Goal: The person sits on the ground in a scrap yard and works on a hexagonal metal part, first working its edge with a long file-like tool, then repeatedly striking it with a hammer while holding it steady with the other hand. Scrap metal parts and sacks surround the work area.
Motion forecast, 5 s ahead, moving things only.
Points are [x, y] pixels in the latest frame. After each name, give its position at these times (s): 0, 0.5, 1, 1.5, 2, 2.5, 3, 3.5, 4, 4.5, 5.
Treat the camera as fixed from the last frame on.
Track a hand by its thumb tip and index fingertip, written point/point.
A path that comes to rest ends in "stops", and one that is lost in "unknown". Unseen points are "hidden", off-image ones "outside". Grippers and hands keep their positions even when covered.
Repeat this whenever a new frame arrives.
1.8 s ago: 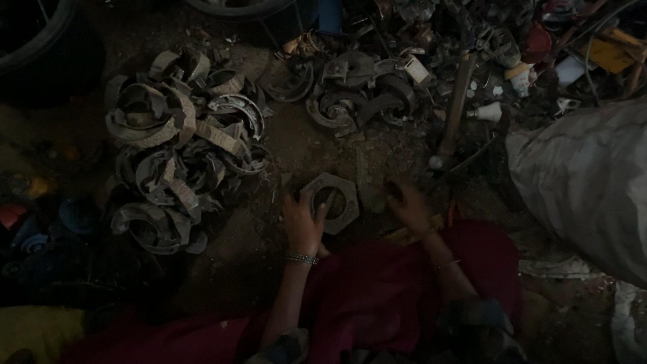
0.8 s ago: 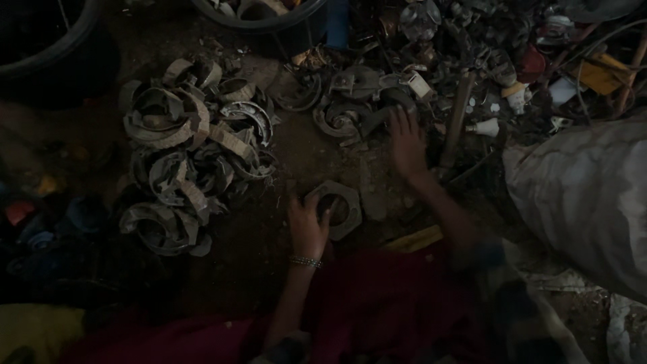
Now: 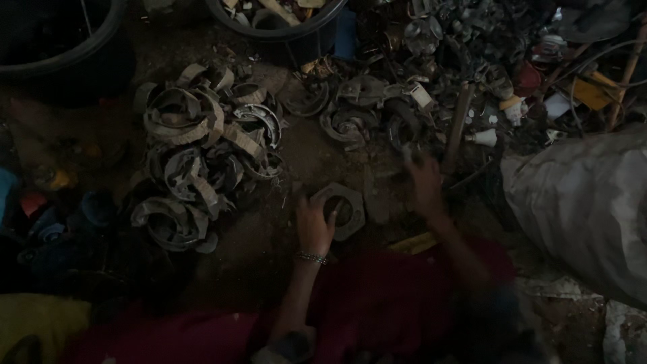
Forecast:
light grey curved brake shoe: [409, 155] [366, 200] [366, 207] stops
round grey metal casting: [362, 90] [362, 90] [362, 90] [362, 90] [364, 91] [368, 92] [364, 94] [384, 151] [451, 24] hidden hidden
left hand: [334, 212]/[322, 196] [359, 231]/[353, 215] [339, 235]/[340, 225] [347, 236]/[345, 239] [367, 248]/[361, 244] [369, 246]/[370, 222] [365, 250]/[367, 223] [351, 245]/[360, 230] [357, 253]/[362, 226] stops
right hand: [415, 171]/[405, 154] [373, 209]/[374, 196] [380, 212]/[379, 197] [375, 164]/[375, 143] [355, 105]/[357, 80] [370, 119]/[374, 83] [374, 97]/[372, 80] [399, 144]/[401, 152] [440, 73]/[451, 57] [420, 95]/[425, 92] [377, 116]/[384, 95]

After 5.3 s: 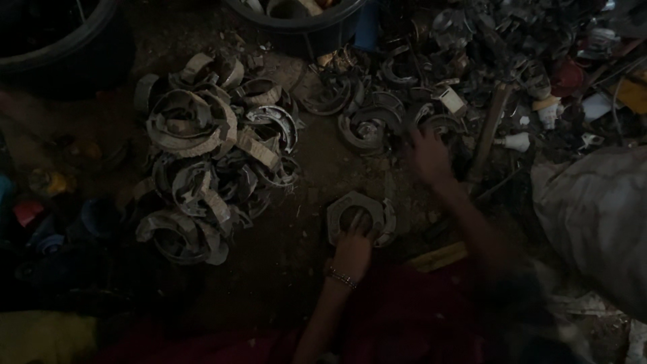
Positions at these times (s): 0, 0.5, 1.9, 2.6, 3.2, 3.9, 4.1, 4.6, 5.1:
dark curved brake shoe: [398, 71] [398, 71] [398, 71] [398, 71] [398, 71] [410, 71] [406, 74] [386, 132] hidden
dark curved brake shoe pair: [327, 99] [327, 99] [327, 99] [327, 99] [327, 99] [327, 99] [327, 99] [327, 99] [343, 96]
left hand: [366, 244]/[377, 224] [372, 257]/[378, 227] [373, 258]/[377, 233] [373, 255]/[379, 227] [375, 255]/[377, 233] [378, 260]/[380, 237] [378, 256]/[381, 233] [375, 259]/[379, 232] [382, 257]/[381, 239]
right hand: [407, 141]/[411, 122] [436, 101]/[459, 89] [448, 88]/[443, 73] [416, 128]/[416, 98] [445, 31]/outside [397, 73]/[402, 50] [404, 73]/[410, 59] [344, 80]/[363, 48] [335, 95]/[360, 49]

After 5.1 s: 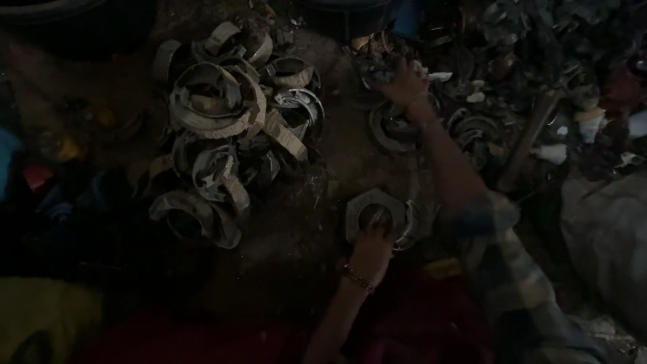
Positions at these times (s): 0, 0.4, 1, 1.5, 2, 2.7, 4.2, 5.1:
long curved sickle-like blade: [511, 202] [511, 202] [511, 202] [511, 202] [511, 202] [506, 220] [483, 205] [483, 205]
light grey curved brake shoe: [410, 223] [410, 223] [410, 223] [410, 223] [410, 223] [410, 223] [393, 229] [388, 216]
dark curved brake shoe pair: [374, 85] [391, 106] [411, 116] stops
left hand: [389, 254]/[390, 235] [384, 242]/[394, 221] [385, 238]/[393, 224] [384, 241]/[387, 229] [378, 237]/[394, 216] [361, 219]/[377, 201] [357, 198]/[351, 205] [353, 227]/[359, 205]
right hand: [362, 83]/[395, 35] [398, 118]/[409, 88] [457, 123]/[481, 109] [390, 181]/[391, 163] [472, 144]/[485, 129] [436, 205]/[440, 206] [388, 214]/[390, 206] [376, 227]/[378, 208]

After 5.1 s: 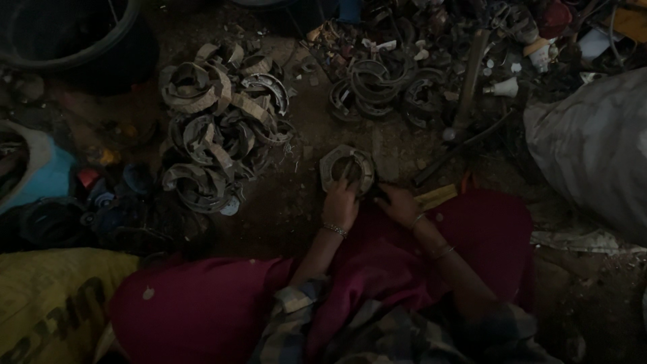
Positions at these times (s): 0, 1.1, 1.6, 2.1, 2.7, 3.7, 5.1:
long curved sickle-like blade: [460, 150] [460, 150] [460, 150] [460, 150] [460, 150] [463, 143] [529, 174]
left hand: [353, 202]/[355, 181] [343, 200]/[347, 184] [343, 194]/[342, 180] [348, 201]/[347, 183] [340, 197]/[347, 182] [344, 191]/[344, 171] [337, 192]/[340, 174]
right hand: [375, 199]/[375, 183] [367, 198]/[363, 188] [367, 201]/[367, 189] [370, 201]/[368, 192] [375, 190]/[379, 179] [394, 170]/[415, 151] [540, 202]/[546, 190]

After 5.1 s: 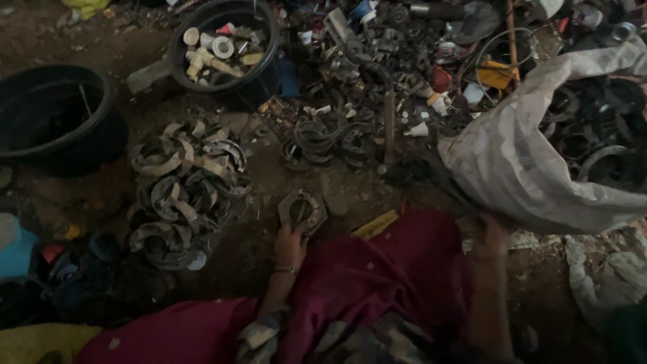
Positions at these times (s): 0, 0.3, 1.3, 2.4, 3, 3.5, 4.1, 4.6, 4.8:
wooden-handled hammer: [389, 131] [389, 131] [398, 133] [400, 139] [389, 156] [402, 175] [384, 220] [380, 226] [379, 225]
light grey curved brake shoe: [312, 208] [314, 208] [311, 200] [312, 195] [312, 193] [311, 196] [312, 202] stops
left hand: [304, 239]/[305, 222] [307, 238]/[306, 222] [319, 232]/[312, 216] [315, 241]/[308, 224] [316, 242]/[309, 226] [317, 237]/[313, 218] [319, 228]/[314, 210] [318, 229]/[311, 214] [316, 230]/[311, 216]
right hand: [478, 217]/[480, 206] [491, 224]/[489, 220] [401, 151]/[417, 143] [394, 159]/[410, 161] [410, 152]/[408, 179] [396, 171]/[392, 162] [388, 202]/[383, 203] [382, 204]/[387, 212] [381, 205]/[386, 215]

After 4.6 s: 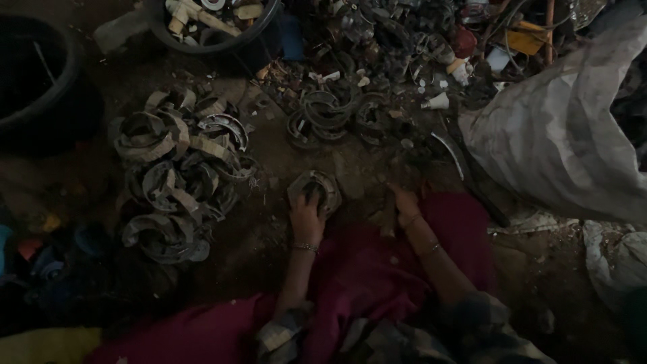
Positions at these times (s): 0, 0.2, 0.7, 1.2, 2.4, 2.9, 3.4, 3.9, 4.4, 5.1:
wooden-handled hammer: [390, 205] [389, 205] [381, 208] [368, 207] [362, 198] [363, 196] [371, 203] [390, 208] [405, 206] [380, 230]
left hand: [322, 208]/[315, 192] [321, 209]/[315, 194] [326, 211]/[312, 195] [315, 218]/[300, 203] [284, 214]/[277, 209] [283, 216]/[277, 217] [292, 227]/[282, 225] [316, 218]/[307, 222] [335, 215]/[333, 203] [337, 217]/[336, 217]
right hand: [389, 180]/[392, 188] [388, 181]/[391, 191] [392, 208]/[375, 175] [376, 171]/[369, 178] [356, 173]/[356, 178] [357, 175]/[359, 180] [364, 178]/[362, 178] [389, 171]/[380, 168] [395, 185]/[391, 185] [364, 222]/[367, 218]

